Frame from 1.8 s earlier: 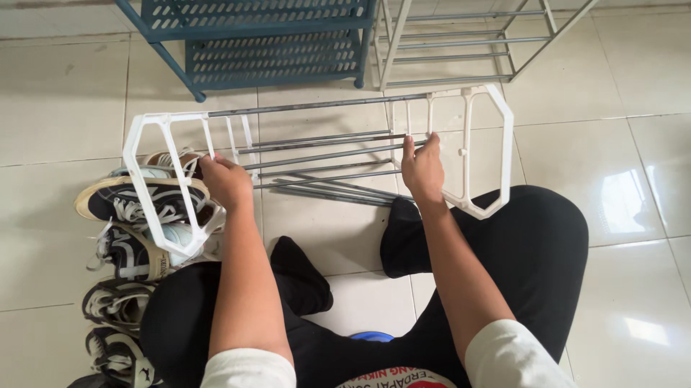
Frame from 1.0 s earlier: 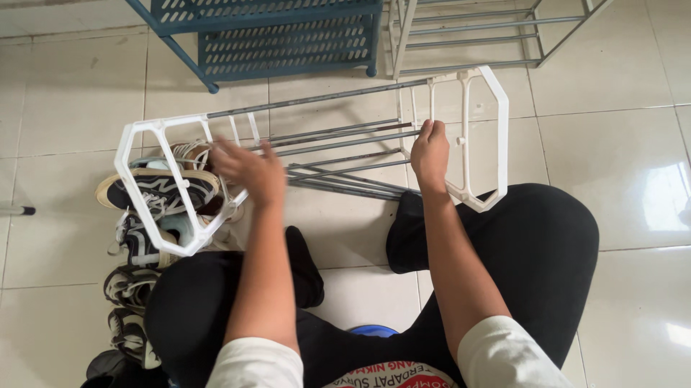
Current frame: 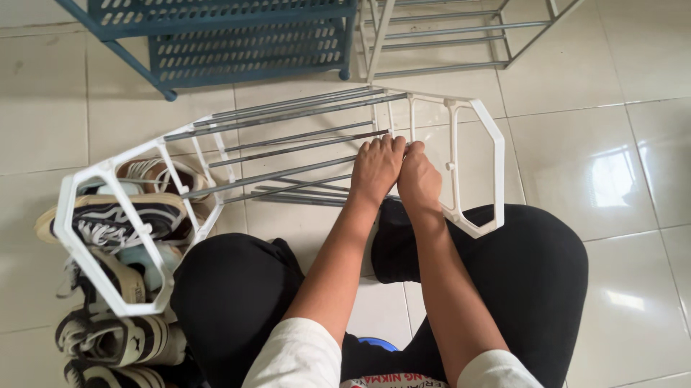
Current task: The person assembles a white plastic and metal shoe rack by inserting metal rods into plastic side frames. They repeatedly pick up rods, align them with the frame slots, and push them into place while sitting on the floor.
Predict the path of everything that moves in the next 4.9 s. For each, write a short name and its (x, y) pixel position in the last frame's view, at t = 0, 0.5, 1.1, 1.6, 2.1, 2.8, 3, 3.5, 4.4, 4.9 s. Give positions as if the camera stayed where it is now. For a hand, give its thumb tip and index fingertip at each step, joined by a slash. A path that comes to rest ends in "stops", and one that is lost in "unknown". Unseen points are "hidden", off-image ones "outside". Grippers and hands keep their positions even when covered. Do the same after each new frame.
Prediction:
white plastic shoe rack with metal rods: (302, 162) (303, 162) (300, 164) (297, 168) (283, 151) (296, 126) (297, 127) (244, 127) stops
gray metal rod: (297, 171) (303, 186) (304, 187) (294, 191) (315, 158) (283, 178) (287, 177) (285, 183) (314, 169) (308, 161)
gray metal rod: (286, 116) (289, 115) (290, 115) (279, 122) (264, 109) (252, 98) (240, 103) (106, 194) stops
left hand: (401, 150)/(395, 149) (402, 146)/(392, 152) (408, 145)/(388, 157) (409, 145)/(377, 161) (391, 126)/(383, 108) (323, 160)/(317, 123) (330, 163)/(321, 123) (331, 156)/(329, 144) (257, 194)/(226, 187) (236, 183)/(234, 179)
right hand: (404, 155)/(411, 153) (405, 155)/(409, 154) (404, 148)/(410, 155) (403, 150)/(407, 152) (384, 137)/(404, 136) (382, 129)/(410, 93) (371, 120)/(401, 79) (338, 141)/(340, 135) (402, 156)/(407, 153) (395, 143)/(393, 135)

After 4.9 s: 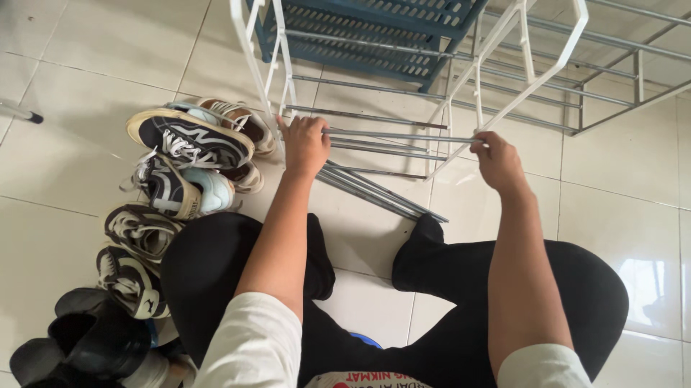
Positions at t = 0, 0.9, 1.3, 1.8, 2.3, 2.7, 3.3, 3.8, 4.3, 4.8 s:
white plastic shoe rack with metal rods: (378, 95) (378, 95) (378, 95) (378, 95) (378, 95) (378, 95) (378, 95) (378, 95) (335, 99) (349, 172)
gray metal rod: (394, 136) (388, 174) (407, 186) (424, 179) (409, 185) (396, 180) hidden hidden hidden hidden
gray metal rod: (378, 45) (378, 45) (378, 45) hidden hidden hidden hidden hidden (327, 43) (321, 137)
bunch of gray metal rods: (373, 190) (373, 190) (373, 190) (373, 190) (373, 190) (373, 190) (371, 183) (368, 198) (356, 210) (356, 210)
left hand: (324, 136)/(324, 131) (360, 171)/(356, 165) (350, 171)/(350, 164) (331, 184)/(331, 172) (328, 194)/(322, 172) (330, 195)/(323, 173) (337, 194)/(333, 174) (340, 187)/(343, 173) (320, 109)/(312, 85) (294, 124)/(252, 100)
right hand: (477, 144)/(477, 137) (436, 190)/(439, 181) (430, 196)/(430, 196) (445, 201)/(447, 203) (446, 206)/(443, 209) (415, 206)/(415, 188) (395, 202)/(396, 185) (385, 186)/(385, 174) (429, 105)/(464, 74) (452, 157)/(484, 128)

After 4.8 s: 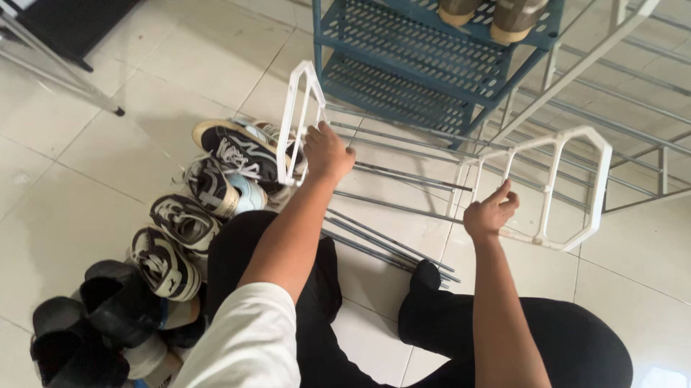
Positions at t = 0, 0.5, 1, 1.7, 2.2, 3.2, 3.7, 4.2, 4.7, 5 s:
gray metal rod: (416, 127) (424, 128) (417, 134) (408, 113) (400, 117) (392, 116) (391, 110) (400, 119) (405, 116) (408, 117)
left hand: (349, 149)/(320, 124) (344, 162)/(315, 124) (335, 160)/(313, 128) (328, 117)/(322, 113) (328, 121)/(327, 117) (326, 122)/(324, 115) (324, 120)/(325, 118) (328, 114)/(327, 110) (337, 111)/(332, 110) (337, 112)/(333, 112)
right hand: (479, 205)/(511, 184) (435, 163)/(452, 129) (377, 163)/(385, 128) (349, 145)/(349, 117) (334, 129)/(347, 127) (332, 123)/(340, 122) (329, 124)/(339, 126) (337, 122)/(342, 124) stops

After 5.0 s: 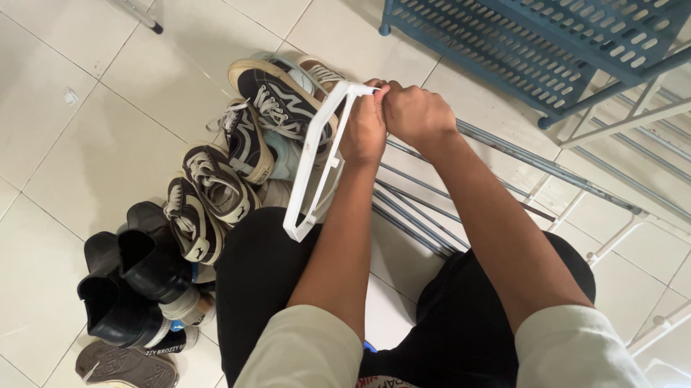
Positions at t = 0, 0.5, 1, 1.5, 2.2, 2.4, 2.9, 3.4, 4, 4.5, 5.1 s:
white plastic shoe rack with metal rods: (486, 203) (486, 201) (485, 209) (485, 204) (464, 211) (470, 199) (488, 186) (474, 174) (465, 178) (455, 189) (449, 194)
gray metal rod: (507, 149) (513, 146) (525, 138) (511, 156) (482, 162) (489, 152) (519, 144) (499, 119) (483, 128) (460, 144) (450, 128)
left hand: (386, 86)/(380, 83) (386, 84)/(387, 83) (402, 88)/(393, 81) (387, 96)/(383, 94) (395, 115)/(392, 111) (392, 113)/(385, 107) (398, 113)/(382, 95) (398, 120)/(383, 64) (537, 169)/(572, 137) (588, 168)/(586, 160) (581, 173)/(573, 172)
right hand: (385, 96)/(395, 99) (389, 92)/(405, 97) (418, 75)/(430, 65) (468, 130)/(492, 111) (546, 214)/(564, 215) (573, 203)/(589, 207) (601, 193)/(642, 178) (580, 192)/(632, 178) (575, 187)/(617, 168) (597, 176)/(622, 178) (611, 175)/(593, 170)

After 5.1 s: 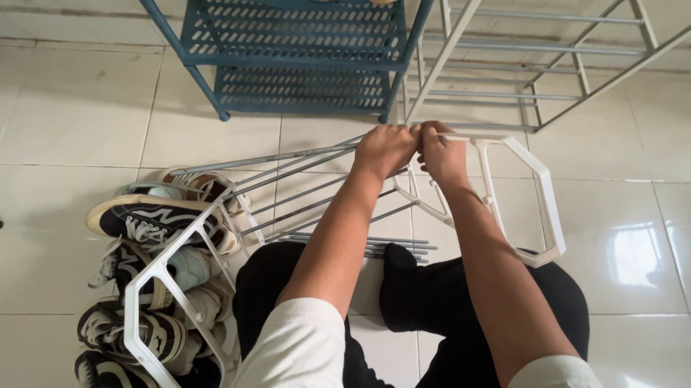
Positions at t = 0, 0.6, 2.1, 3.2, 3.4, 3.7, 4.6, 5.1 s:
white plastic shoe rack with metal rods: (329, 207) (324, 205) (324, 200) (329, 163) (331, 162) (318, 162) (323, 198) (323, 198)
gray metal rod: (297, 154) (308, 170) (310, 166) (332, 102) (346, 119) (370, 126) (427, 211) (477, 219)
left hand: (411, 137)/(408, 138) (408, 143)/(406, 147) (408, 138)/(401, 147) (399, 125)/(411, 115) (396, 128)/(417, 110) (406, 123)/(413, 117) (289, 169)/(288, 168) (305, 202)/(299, 205)
right hand: (427, 128)/(418, 130) (428, 127)/(416, 131) (424, 125)/(415, 131) (412, 123)/(424, 102) (414, 122)/(418, 107) (388, 129)/(388, 129) (425, 206)/(443, 203) (442, 230)/(467, 216)

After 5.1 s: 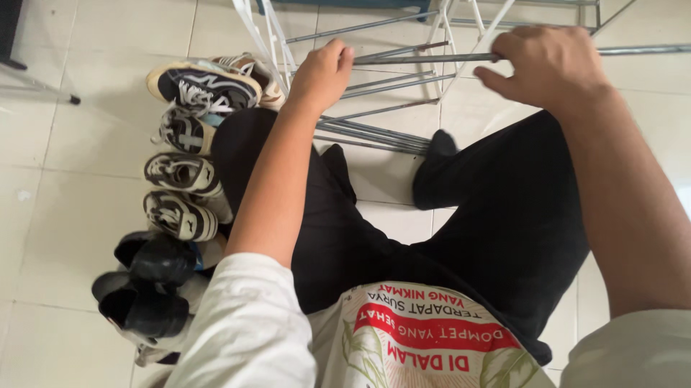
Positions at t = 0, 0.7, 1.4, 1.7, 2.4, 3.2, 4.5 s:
white plastic shoe rack with metal rods: (373, 52) (366, 45) (371, 50) (377, 49) (383, 46) (399, 33) (412, 68)
gray metal rod: (518, 55) (427, 120) (400, 133) (402, 128) hidden hidden hidden
left hand: (350, 48)/(343, 58) (308, 139)/(293, 109) (320, 111)/(284, 81) (320, 104)/(286, 76) (318, 108)/(291, 75) (337, 70)/(332, 64) (316, 55)/(322, 71)
right hand: (481, 69)/(508, 56) (411, 125)/(413, 121) (403, 137)/(401, 133) (403, 133)/(403, 129) (387, 119)/(387, 94) (347, 93)/(348, 80) (333, 100)/(331, 89)

